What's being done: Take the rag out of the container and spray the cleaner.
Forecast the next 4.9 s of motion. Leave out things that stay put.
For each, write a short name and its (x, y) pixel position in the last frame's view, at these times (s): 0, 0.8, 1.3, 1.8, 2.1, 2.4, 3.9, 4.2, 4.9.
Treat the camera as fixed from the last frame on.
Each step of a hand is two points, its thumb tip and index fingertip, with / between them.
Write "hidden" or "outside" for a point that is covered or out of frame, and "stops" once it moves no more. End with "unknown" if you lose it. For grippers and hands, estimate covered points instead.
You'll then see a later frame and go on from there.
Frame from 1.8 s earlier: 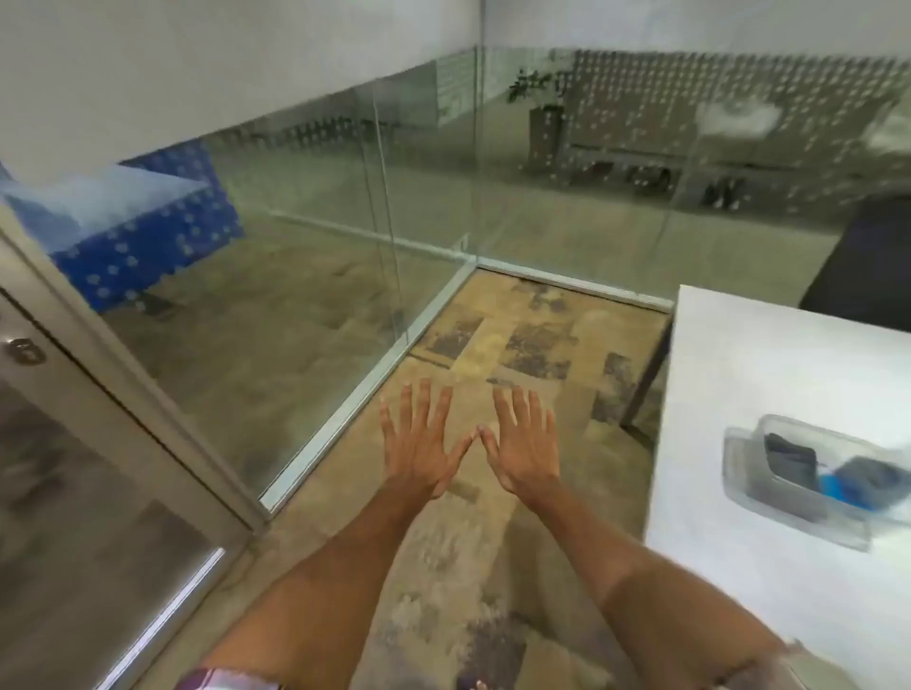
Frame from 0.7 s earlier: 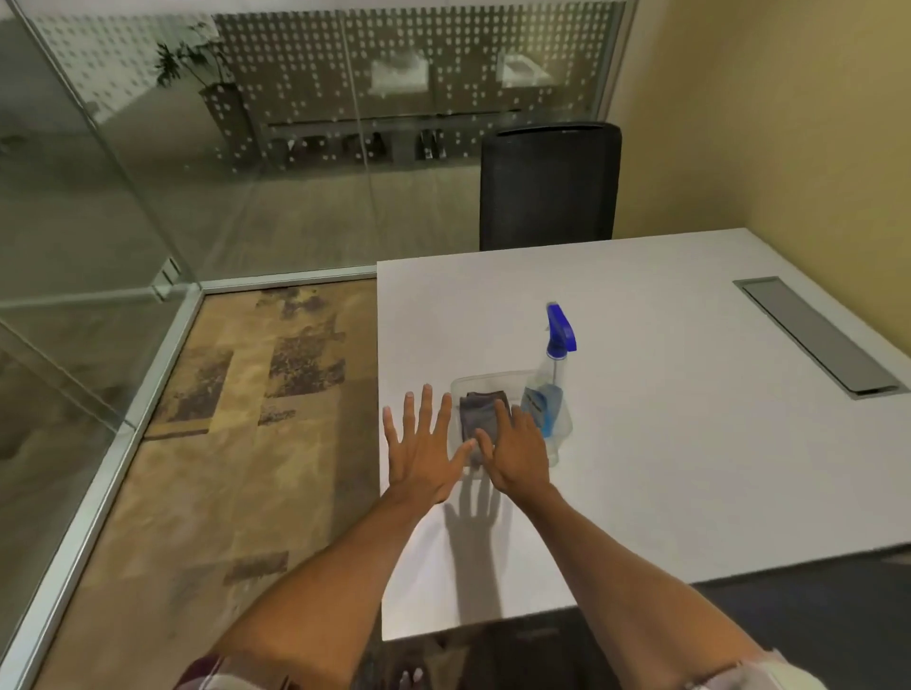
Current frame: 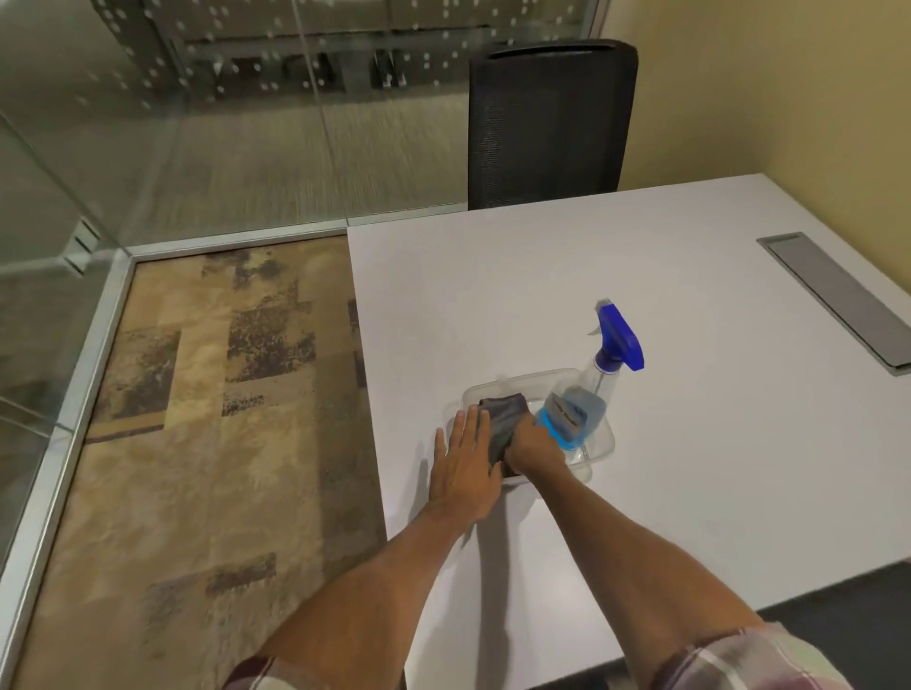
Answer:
dark grey rag: (503, 428) (509, 414) (466, 385) (457, 395) (449, 388) (478, 376) (509, 290) (463, 287) (421, 258)
spray bottle with blue nozzle: (588, 391) (588, 391) (588, 391) (588, 391) (588, 391) (588, 391) (588, 391) (570, 391) (574, 401)
left hand: (503, 454)/(480, 404) (500, 447)/(477, 407) (416, 372)/(485, 374) (382, 364)/(460, 354) (373, 372)/(431, 364) (417, 335)/(385, 300) (478, 203)/(469, 201) (451, 173)/(436, 176) (417, 143)/(412, 135)
right hand: (507, 445)/(526, 422) (527, 420)/(533, 414) (468, 420)/(471, 408) (487, 393)/(505, 382) (483, 367)/(492, 360) (485, 324)/(481, 301) (583, 400)/(617, 346) (572, 373)/(582, 354) (577, 367)/(586, 318)

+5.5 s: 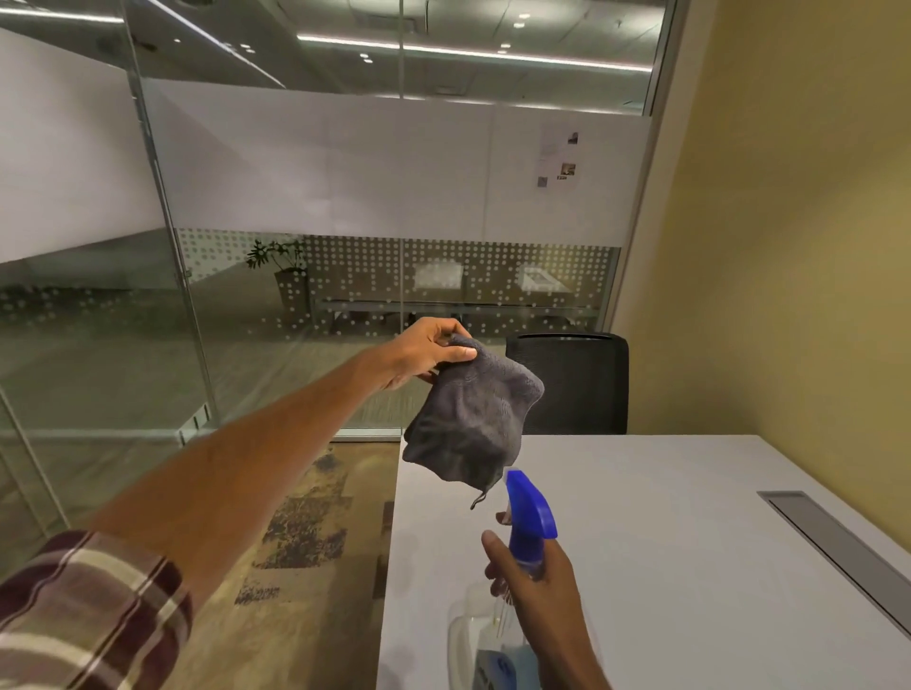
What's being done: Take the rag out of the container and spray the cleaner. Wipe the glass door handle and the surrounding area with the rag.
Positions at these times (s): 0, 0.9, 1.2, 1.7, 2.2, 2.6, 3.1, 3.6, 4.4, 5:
dark grey rag: (474, 415) (470, 426) (473, 436) (475, 435) (480, 449) (467, 492) (447, 534) (458, 537) (395, 596) outside
spray bottle with blue nozzle: (514, 605) (517, 584) (530, 580) (522, 605) (517, 596) (557, 569) (568, 600) (576, 604) (582, 614) hidden
left hand: (474, 352)/(472, 351) (478, 363)/(477, 362) (478, 375)/(478, 373) (480, 374)/(480, 371) (486, 392)/(483, 390) (466, 443)/(465, 441) (446, 485)/(443, 484) (452, 486)/(450, 486) (360, 538)/(356, 538) outside
right hand: (487, 535)/(499, 526) (502, 498)/(511, 506) (518, 490)/(530, 495) (503, 533)/(514, 530) (498, 532)/(517, 522) (536, 528)/(554, 512) (546, 569)/(559, 554) (555, 577)/(577, 557) (410, 574)/(399, 569) outside

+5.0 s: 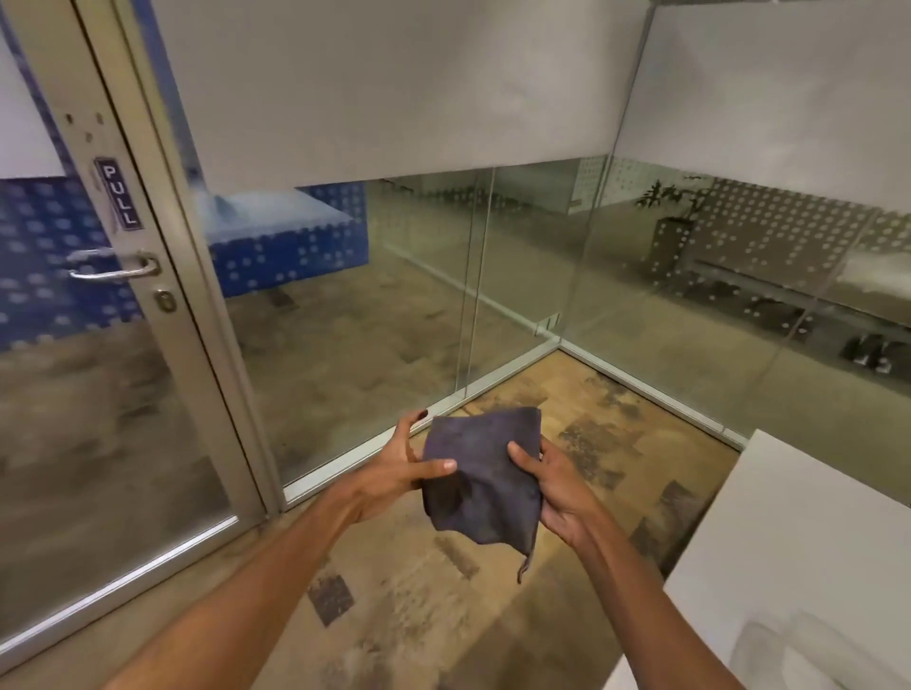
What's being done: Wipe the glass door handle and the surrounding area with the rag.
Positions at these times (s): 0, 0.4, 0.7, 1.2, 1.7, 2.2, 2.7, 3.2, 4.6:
dark grey rag: (484, 474) (313, 464) (227, 447) (171, 361) (86, 317) (73, 238) (109, 208) (76, 122) (94, 279)
left hand: (445, 474)/(429, 413) (271, 475)/(269, 425) (192, 443)/(189, 414) (132, 347)/(122, 352) (74, 307)/(71, 301) (70, 285)/(81, 260) outside outside outside
right hand: (497, 446)/(490, 433) (323, 467)/(340, 416) (259, 449)/(256, 409) (189, 328)/(199, 329) (143, 299)/(154, 308) (85, 233)/(48, 239) (108, 191)/(129, 194) (40, 129)/(88, 110) (58, 299)/(54, 264)

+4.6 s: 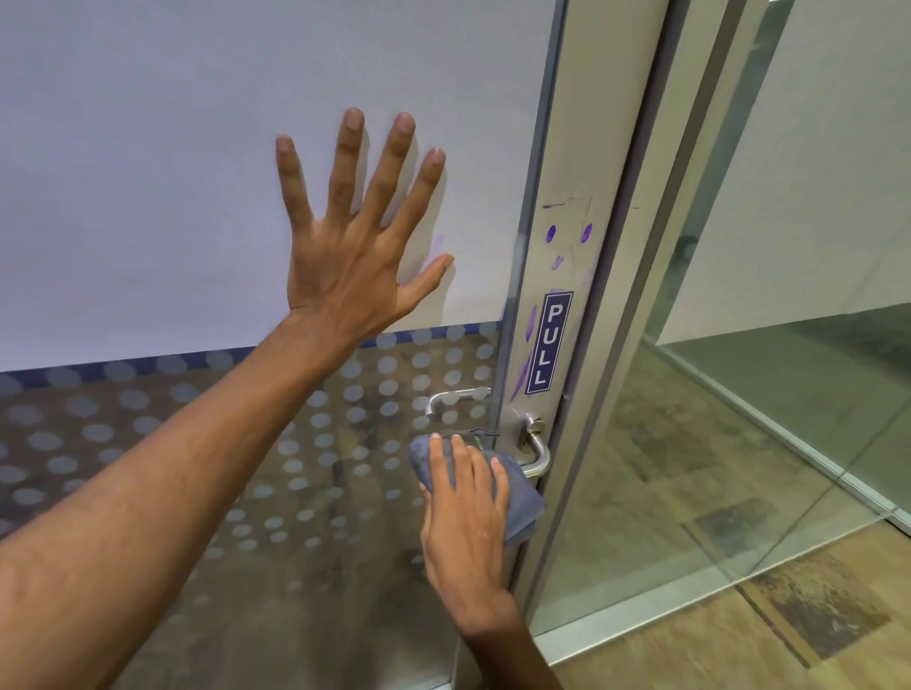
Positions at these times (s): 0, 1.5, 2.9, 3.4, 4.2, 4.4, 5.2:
dark grey rag: (484, 484) (517, 465) (483, 533) (565, 415) (530, 496) (536, 500) (549, 446)
right hand: (431, 511)/(436, 448) (515, 472)/(505, 450) (508, 498)/(461, 501) (562, 450)/(565, 407) (547, 480)/(536, 456) (555, 474)/(543, 447) (546, 462)/(525, 435)

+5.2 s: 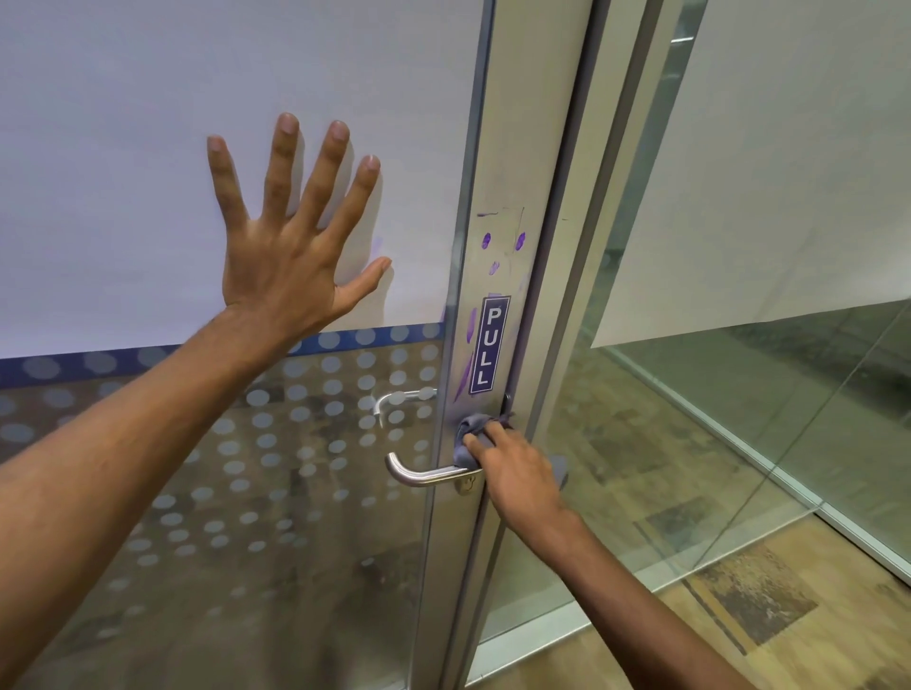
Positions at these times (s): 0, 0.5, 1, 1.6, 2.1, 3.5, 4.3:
dark grey rag: (491, 444) (454, 488) (439, 499) (502, 469) (408, 482) (481, 421) (504, 259)
right hand: (488, 459)/(470, 434) (475, 481)/(448, 460) (450, 505)/(431, 484) (506, 469)/(519, 437) (386, 535)/(361, 471) (489, 430)/(481, 402) (466, 258)/(522, 219)

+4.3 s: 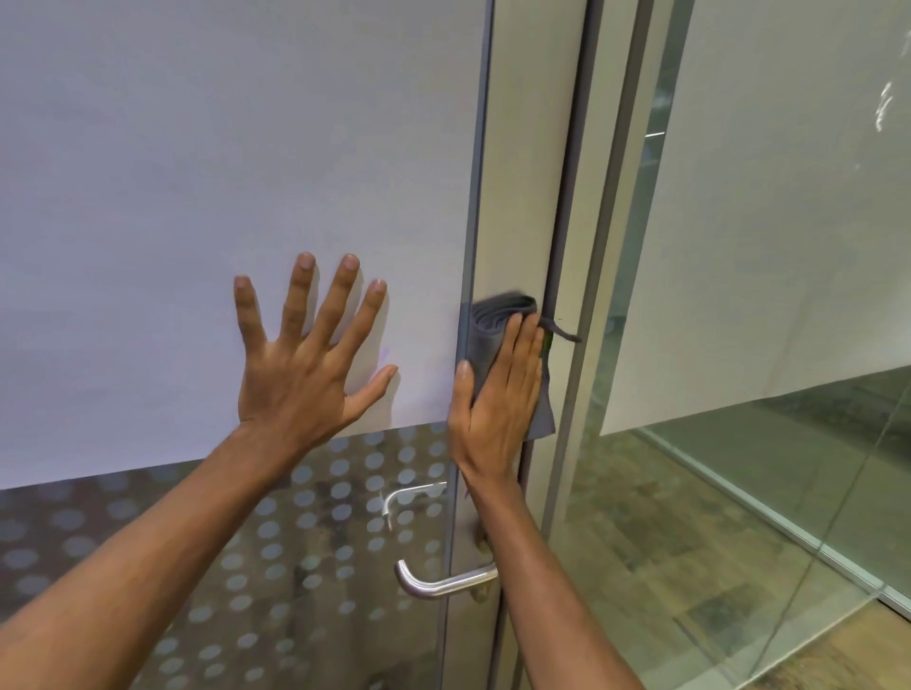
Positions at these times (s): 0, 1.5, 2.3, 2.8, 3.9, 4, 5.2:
dark grey rag: (505, 359) (484, 477) (486, 438) (455, 484) (485, 453) (499, 411) (493, 408)
right hand: (469, 360)/(520, 322) (453, 479)/(502, 435) (461, 454)/(500, 408) (449, 477)/(498, 475) (461, 457)/(510, 411) (475, 419)/(518, 367) (471, 441)/(485, 377)

